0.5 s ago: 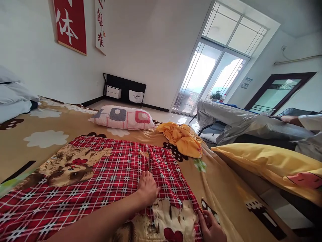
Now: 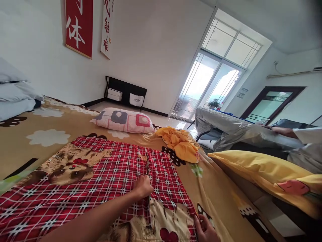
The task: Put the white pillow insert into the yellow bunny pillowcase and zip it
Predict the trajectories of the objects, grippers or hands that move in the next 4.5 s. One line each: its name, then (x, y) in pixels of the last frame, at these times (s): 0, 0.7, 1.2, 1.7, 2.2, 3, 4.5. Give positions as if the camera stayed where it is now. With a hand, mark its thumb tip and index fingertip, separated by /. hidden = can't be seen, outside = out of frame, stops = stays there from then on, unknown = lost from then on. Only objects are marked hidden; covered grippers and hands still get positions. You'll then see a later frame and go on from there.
red plaid pillowcase with puppy print: (111, 188) (108, 187) (105, 185) (110, 177) (112, 170) (112, 171) (118, 175)
left hand: (148, 189)/(149, 188) (146, 188)/(145, 191) (145, 191)/(145, 193) (148, 193)/(146, 198) (157, 164)/(158, 157) (150, 151)/(147, 147) (152, 154)/(150, 150)
right hand: (194, 216)/(194, 219) (180, 178)/(183, 169) (163, 172)/(166, 166) (159, 155)/(162, 151) (156, 157)/(153, 152) (158, 157)/(158, 152) unknown

